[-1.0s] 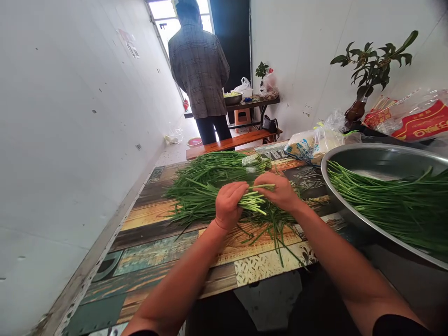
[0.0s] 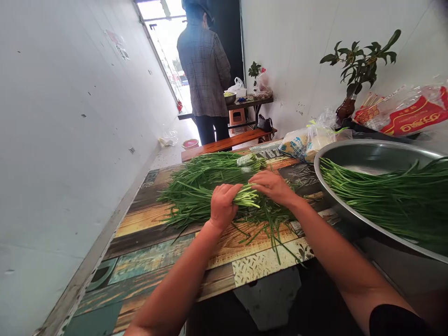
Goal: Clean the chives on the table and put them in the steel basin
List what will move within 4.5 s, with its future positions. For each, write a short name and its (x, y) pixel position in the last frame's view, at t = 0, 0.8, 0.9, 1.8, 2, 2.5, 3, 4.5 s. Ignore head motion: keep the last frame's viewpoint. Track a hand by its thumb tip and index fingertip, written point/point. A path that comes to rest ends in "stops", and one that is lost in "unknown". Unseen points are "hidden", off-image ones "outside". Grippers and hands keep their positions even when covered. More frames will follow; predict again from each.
bunch of trimmed chives: (227, 197) (226, 198) (227, 198) (212, 182) (209, 178) (230, 191) (227, 189) (231, 195)
right hand: (250, 187)/(248, 188) (269, 164)/(274, 180) (270, 166)/(273, 177) (266, 169)/(265, 167) (261, 178)/(259, 177) (256, 181)/(253, 170) (253, 183)/(258, 186) (266, 164)/(263, 168)

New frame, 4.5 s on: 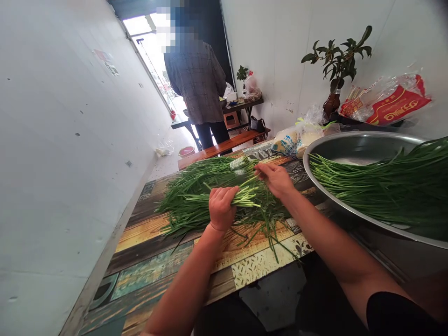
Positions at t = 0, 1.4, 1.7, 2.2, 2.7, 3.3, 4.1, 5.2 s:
left hand: (236, 195)/(239, 189) (232, 191)/(236, 194) (233, 191)/(236, 196) (231, 188)/(232, 180) (229, 190)/(233, 183) (235, 191)/(241, 189) (234, 188)/(236, 191) (234, 188)/(232, 196)
right hand: (256, 165)/(254, 169) (251, 173)/(244, 173) (261, 161)/(263, 177) (268, 170)/(268, 171) (262, 178)/(259, 176) (247, 186)/(243, 187) (246, 182)/(247, 184) (257, 165)/(253, 170)

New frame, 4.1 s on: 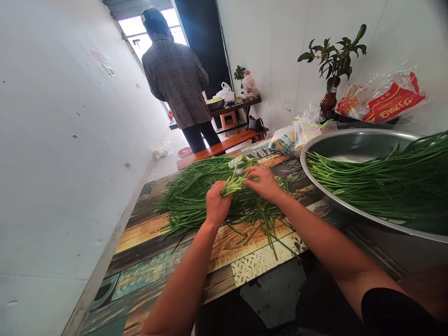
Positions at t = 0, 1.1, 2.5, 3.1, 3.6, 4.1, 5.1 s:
right hand: (244, 180)/(246, 182) (255, 163)/(251, 168) (257, 164)/(257, 167) (261, 161)/(258, 171) (247, 176)/(252, 184) (247, 180)/(248, 184) (245, 176)/(260, 184)

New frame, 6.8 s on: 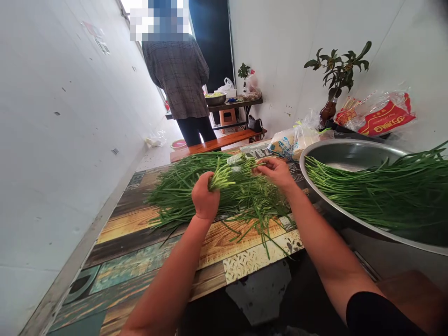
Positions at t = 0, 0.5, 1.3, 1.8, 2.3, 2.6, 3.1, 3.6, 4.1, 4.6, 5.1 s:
bunch of trimmed chives: (212, 183) (220, 191) (219, 188) (220, 188) (220, 188) (219, 188) (223, 193) (220, 189) (220, 189) (219, 190) (215, 187)
left hand: (214, 182)/(216, 176) (232, 186)/(238, 186) (233, 185)/(230, 193) (232, 185)/(232, 192) (232, 186)/(230, 194) (230, 185)/(229, 195) (235, 192)/(231, 201) (234, 186)/(231, 195) (236, 187)/(229, 197) (234, 187)/(231, 195) (230, 183)/(229, 191)
right hand: (257, 167)/(256, 165) (249, 178)/(247, 177) (249, 179)/(243, 168) (241, 177)/(240, 183) (264, 156)/(262, 175) (254, 174)/(247, 167) (240, 192)/(244, 192) (253, 172)/(252, 179) (243, 180)/(242, 185) (242, 177)/(255, 186) (249, 179)/(247, 179)

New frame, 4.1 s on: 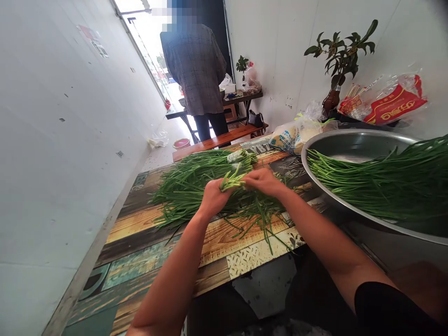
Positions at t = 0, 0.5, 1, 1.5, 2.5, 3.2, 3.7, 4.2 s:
bunch of trimmed chives: (221, 187) (220, 187) (215, 185) (219, 186) (222, 188) (135, 160) (179, 157) (239, 119)
left hand: (236, 184)/(230, 194) (235, 184)/(232, 193) (230, 181)/(230, 188) (233, 182)/(229, 192) (234, 186)/(236, 191) (147, 130)/(164, 148) (199, 137)/(192, 141) (233, 163)/(203, 126)
right hand: (243, 177)/(242, 181) (241, 173)/(256, 182) (249, 175)/(247, 176) (254, 179)/(253, 184) (238, 178)/(249, 185) (233, 178)/(233, 162) unknown

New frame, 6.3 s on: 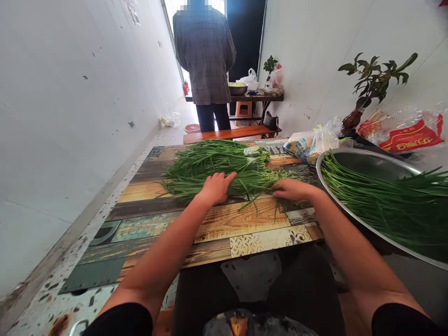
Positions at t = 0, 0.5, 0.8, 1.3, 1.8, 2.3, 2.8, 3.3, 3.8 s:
a few chive stalks: hidden hidden (227, 176) (228, 174) (234, 176) (230, 176) (233, 175) stops
left hand: (226, 193)/(235, 174) (243, 197)/(242, 175) (244, 198)/(242, 170) (243, 173)/(244, 165) (248, 174)/(249, 175) (241, 173)/(242, 172) (247, 173)/(247, 174) stops
right hand: (274, 195)/(273, 195) (263, 169)/(260, 168) (259, 172)/(258, 173) (256, 170)/(255, 170) (251, 173)/(254, 177) (264, 166)/(261, 156) (253, 167)/(247, 169) (268, 155)/(264, 160) (263, 161)/(266, 168)

